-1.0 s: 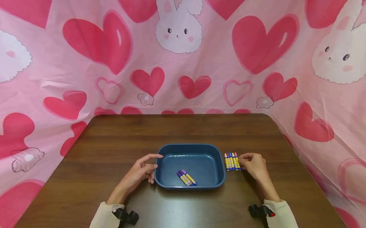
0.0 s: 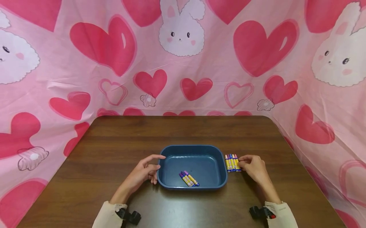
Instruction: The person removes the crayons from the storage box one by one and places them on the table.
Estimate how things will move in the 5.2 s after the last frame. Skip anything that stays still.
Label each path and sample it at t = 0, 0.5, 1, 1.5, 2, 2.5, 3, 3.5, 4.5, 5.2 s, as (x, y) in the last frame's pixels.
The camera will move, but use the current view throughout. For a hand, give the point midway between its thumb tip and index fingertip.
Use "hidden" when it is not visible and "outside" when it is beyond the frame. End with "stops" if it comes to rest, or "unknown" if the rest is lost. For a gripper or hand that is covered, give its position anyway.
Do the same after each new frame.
light purple crayon: (192, 179) (192, 179) (192, 179) (192, 179) (192, 179) (190, 177) (192, 178) (193, 178) (198, 171) (214, 162)
right hand: (240, 164) (240, 157) (226, 153) (199, 159) (191, 172) (190, 179) (192, 182) (192, 181) (197, 174) (216, 165)

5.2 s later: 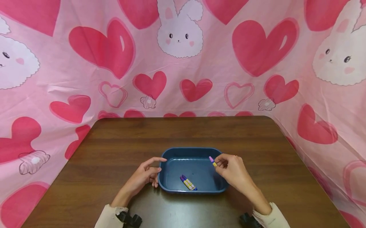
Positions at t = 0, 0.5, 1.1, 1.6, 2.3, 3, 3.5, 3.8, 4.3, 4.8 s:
light purple crayon: (214, 164) (238, 154) (242, 161) stops
right hand: (216, 167) (238, 155) (244, 163) (243, 165) (244, 165) (225, 152) (197, 160) (190, 167) (188, 182) (191, 186)

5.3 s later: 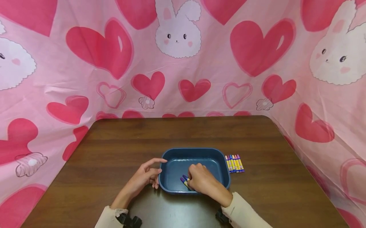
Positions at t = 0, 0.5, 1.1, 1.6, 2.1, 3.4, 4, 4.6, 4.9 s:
dark blue crayon: (188, 181) (190, 176) (193, 170) (203, 167) (224, 159) (243, 163) stops
right hand: (189, 184) (191, 179) (194, 173) (203, 169) (226, 162) (245, 164) stops

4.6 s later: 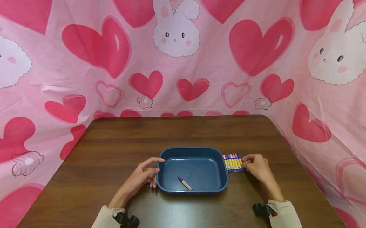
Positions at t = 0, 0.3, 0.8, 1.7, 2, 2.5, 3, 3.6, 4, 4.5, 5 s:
dark purple crayon: (185, 184) (185, 184) (185, 184) (185, 184) (184, 183) (185, 183) (185, 183) (192, 171) (194, 170) (196, 168) (201, 161)
right hand: (244, 165) (244, 165) (243, 161) (193, 169) (185, 188) (188, 189) (188, 187) (195, 175) (195, 174) (196, 171) (201, 164)

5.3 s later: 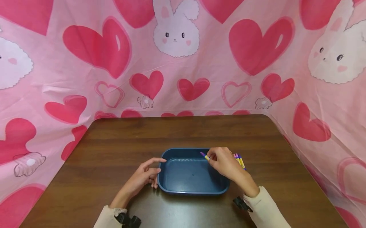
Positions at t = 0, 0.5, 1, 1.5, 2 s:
dark purple crayon: (207, 158) (222, 153) (240, 154) (244, 161) (244, 162)
right hand: (208, 161) (223, 156) (241, 155) (246, 162) (246, 164)

